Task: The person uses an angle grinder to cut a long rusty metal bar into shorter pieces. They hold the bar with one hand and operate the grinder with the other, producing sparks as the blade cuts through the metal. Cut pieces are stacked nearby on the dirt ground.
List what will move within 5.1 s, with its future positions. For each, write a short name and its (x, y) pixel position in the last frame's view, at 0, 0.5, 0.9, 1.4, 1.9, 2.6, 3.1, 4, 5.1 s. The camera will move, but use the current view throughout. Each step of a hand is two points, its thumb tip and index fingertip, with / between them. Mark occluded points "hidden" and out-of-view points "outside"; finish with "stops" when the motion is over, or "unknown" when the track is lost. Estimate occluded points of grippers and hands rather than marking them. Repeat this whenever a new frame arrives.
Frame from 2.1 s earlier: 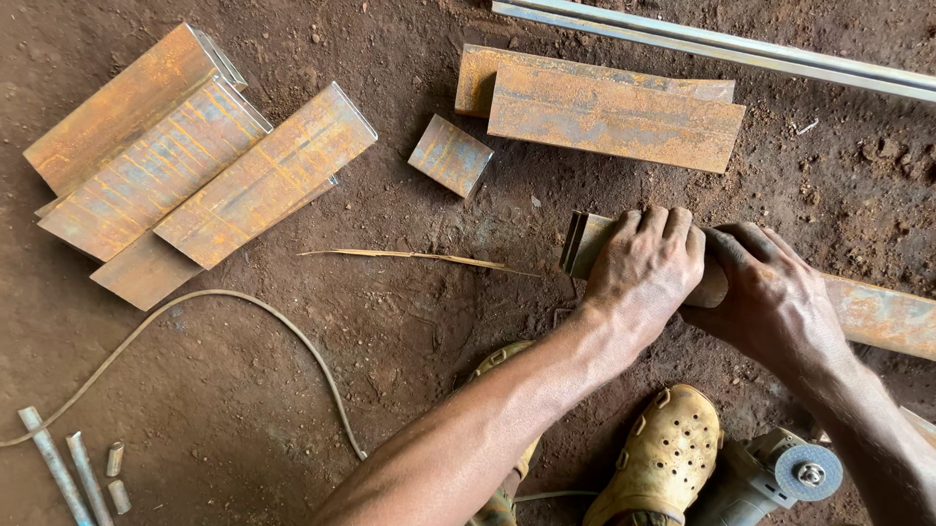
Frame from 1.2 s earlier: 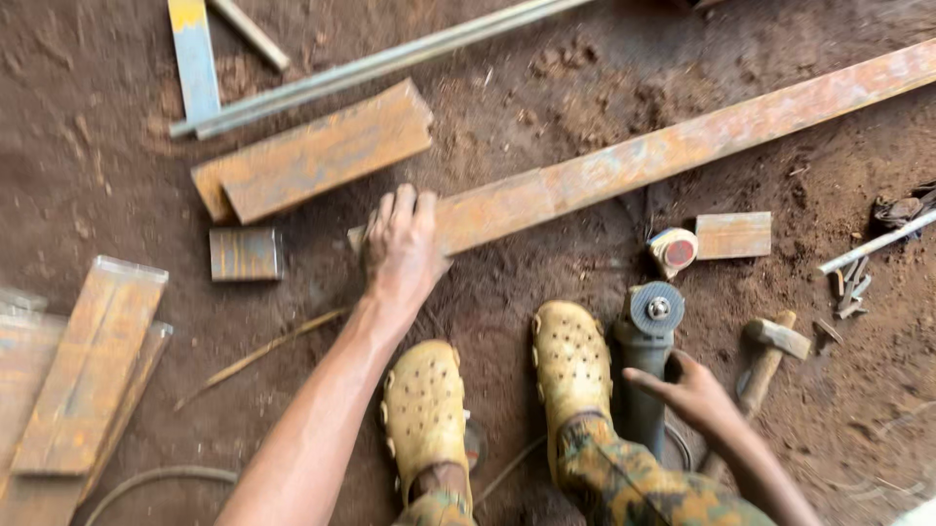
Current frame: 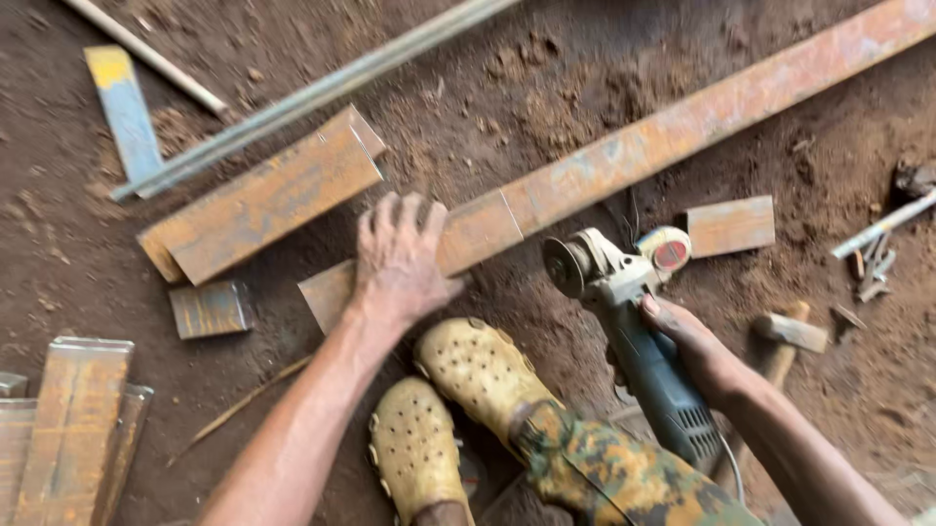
angle grinder: (643, 351) (653, 338) (641, 344) (637, 328) (623, 314) (619, 316) (623, 245) (603, 211) (627, 323)
long rusty metal bar: (651, 142) (620, 157) (626, 156) (626, 153) (632, 145) (626, 144) (624, 124) (587, 107) (580, 166)
short rusty rectangular tube: (414, 260) (414, 260) (414, 258) (415, 259) (413, 257) (413, 256) (411, 253) (405, 246) (309, 254)
left hand: (461, 287)/(438, 193) (456, 281)/(433, 203) (459, 280)/(431, 212) (457, 283)/(433, 205) (461, 277)/(439, 203) (461, 277)/(437, 204) (451, 273)/(428, 200) (418, 254)/(425, 204) (367, 280)/(381, 227)
right hand: (651, 303)/(618, 319) (713, 326)/(625, 305) (683, 319)/(608, 335) (614, 334)/(616, 311) (596, 322)/(600, 291) (587, 318)/(600, 283) (587, 226)/(604, 234) (569, 203)/(584, 221) (591, 334)/(605, 296)

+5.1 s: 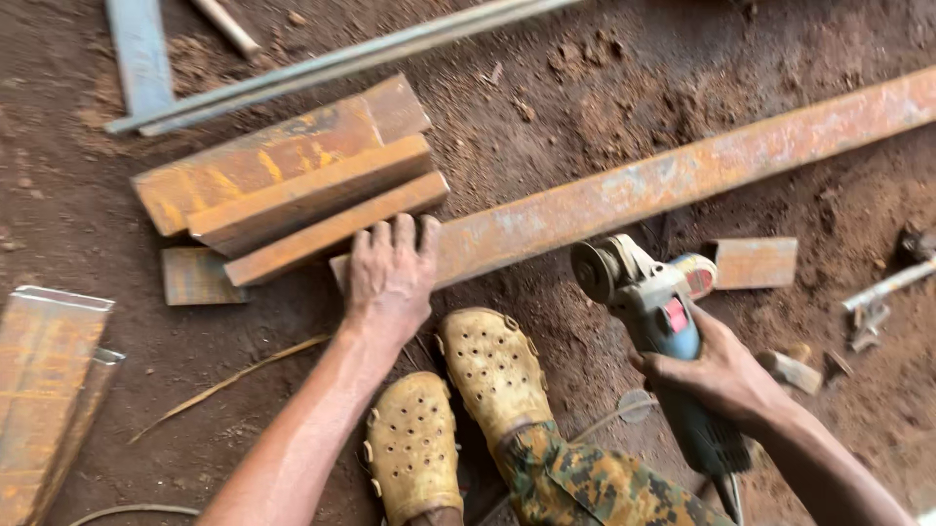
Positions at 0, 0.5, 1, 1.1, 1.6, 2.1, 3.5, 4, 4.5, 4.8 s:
angle grinder: (668, 351) (657, 341) (656, 334) (656, 333) (653, 314) (648, 298) (649, 288) (659, 333) stops
right hand: (638, 360)/(646, 320) (624, 349)/(643, 315) (620, 342)/(643, 312) (619, 338)/(638, 311) (616, 316)/(640, 298) (611, 304)/(634, 289) (613, 294)/(632, 272) (625, 338)/(644, 316) (622, 341)/(642, 324) (620, 341)/(640, 323)

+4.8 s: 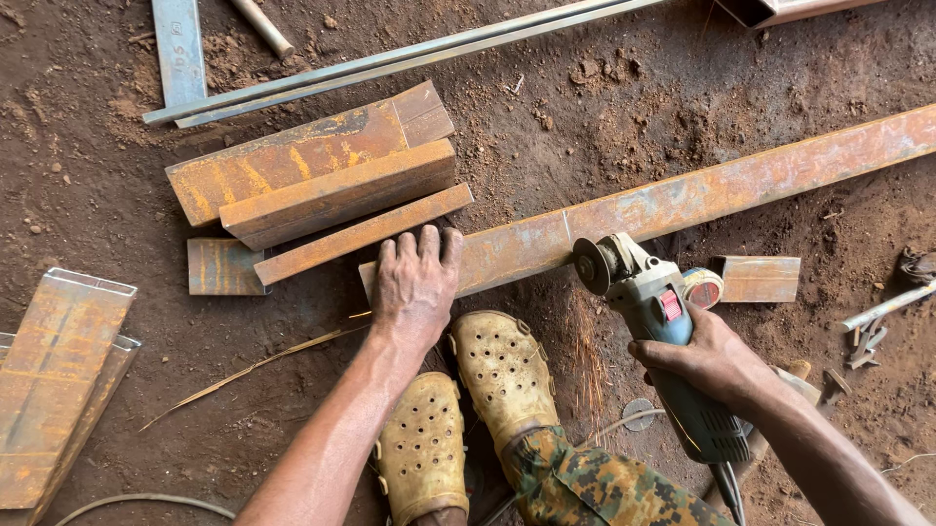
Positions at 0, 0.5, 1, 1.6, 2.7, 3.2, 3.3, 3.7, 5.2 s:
angle grinder: (667, 342) (666, 329) (666, 331) (665, 326) (662, 316) (661, 311) (660, 308) (658, 304) (720, 326)
right hand: (633, 347)/(652, 331) (629, 333)/(652, 321) (629, 336)/(654, 323) (629, 329)/(655, 316) (625, 319)/(649, 312) (625, 314)/(654, 302) (625, 313)/(650, 302) (626, 310)/(646, 306) (698, 342)/(699, 330)

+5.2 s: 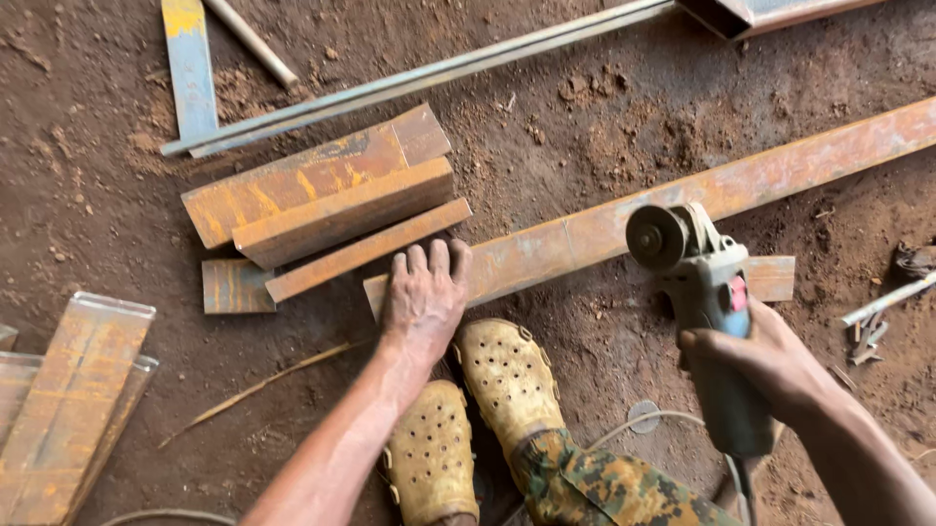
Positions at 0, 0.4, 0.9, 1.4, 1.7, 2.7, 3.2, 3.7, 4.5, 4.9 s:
angle grinder: (712, 324) (721, 359) (700, 336) (700, 347) (699, 354) (699, 360) (697, 358) (698, 353) (693, 351) (696, 361)
long rusty metal bar: (661, 207) (673, 224) stops
left hand: (431, 283)/(448, 244) (467, 281)/(448, 314) (439, 330)/(446, 271) (440, 329)/(448, 300) (442, 331)/(448, 300) (440, 333)/(447, 294) (440, 331)/(448, 300) stops
right hand: (691, 340)/(693, 330) (696, 378)/(700, 340) (674, 340)/(682, 314) (672, 355)/(687, 333) (672, 359)/(685, 336) (665, 369)/(685, 341) (667, 365)/(684, 335) (664, 360)/(681, 329) (657, 354)/(685, 323) (656, 367)/(688, 340)

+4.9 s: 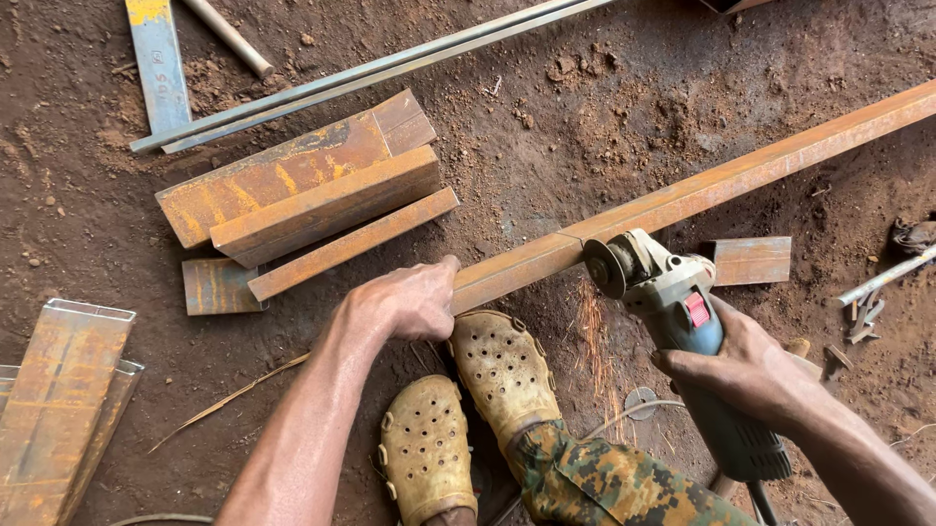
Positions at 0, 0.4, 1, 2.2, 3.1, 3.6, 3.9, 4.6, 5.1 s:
angle grinder: (692, 348) (691, 347) (699, 370) (699, 363) (697, 353) (694, 354) (695, 356) (696, 351) (691, 333)
long rusty metal bar: (661, 206) (661, 206) (669, 235) (659, 213) stops
left hand: (426, 321)/(437, 292) (428, 320)/(438, 296) (451, 375)/(457, 295) (430, 339)/(446, 293) (433, 342)/(450, 295) (434, 343)/(450, 286) (432, 342)/(451, 287) (427, 338)/(448, 284) (427, 347)/(451, 297)
right hand: (651, 355)/(684, 326) (659, 356)/(678, 316) (678, 383)/(692, 353) (669, 377)/(691, 335) (670, 370)/(682, 327) (671, 372)/(691, 325) (668, 371)/(688, 332) (670, 370)/(692, 329) (669, 354)/(684, 314)

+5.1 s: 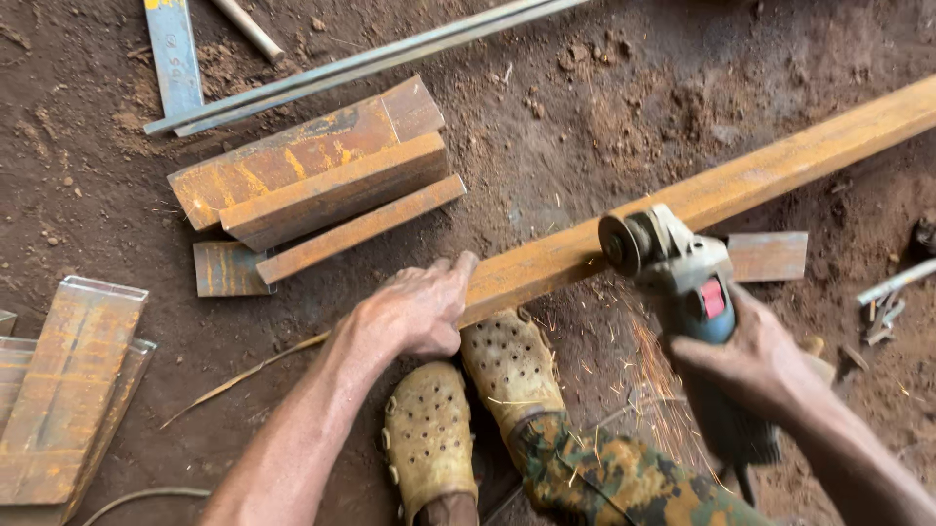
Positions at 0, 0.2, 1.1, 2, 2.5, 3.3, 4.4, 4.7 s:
angle grinder: (698, 326) (706, 337) (680, 350) (673, 336) (670, 324) (667, 308) (667, 296) (672, 306)
long rusty metal bar: (668, 206) (669, 207) (662, 193) (658, 195) (658, 195) (661, 193) (663, 191) (672, 187)
left hand: (430, 333)/(455, 284) (439, 338)/(458, 269) (437, 280)/(455, 231) (439, 281)/(452, 235) (440, 278)/(453, 235) (441, 283)/(453, 236) (438, 290)/(453, 236) (443, 291)/(457, 239)
right hand: (673, 346)/(691, 307) (684, 355)/(704, 316) (657, 358)/(673, 315) (644, 340)/(668, 310) (636, 330)/(660, 292) (633, 314)/(656, 287) (637, 303)/(652, 276) (645, 308)/(652, 273)

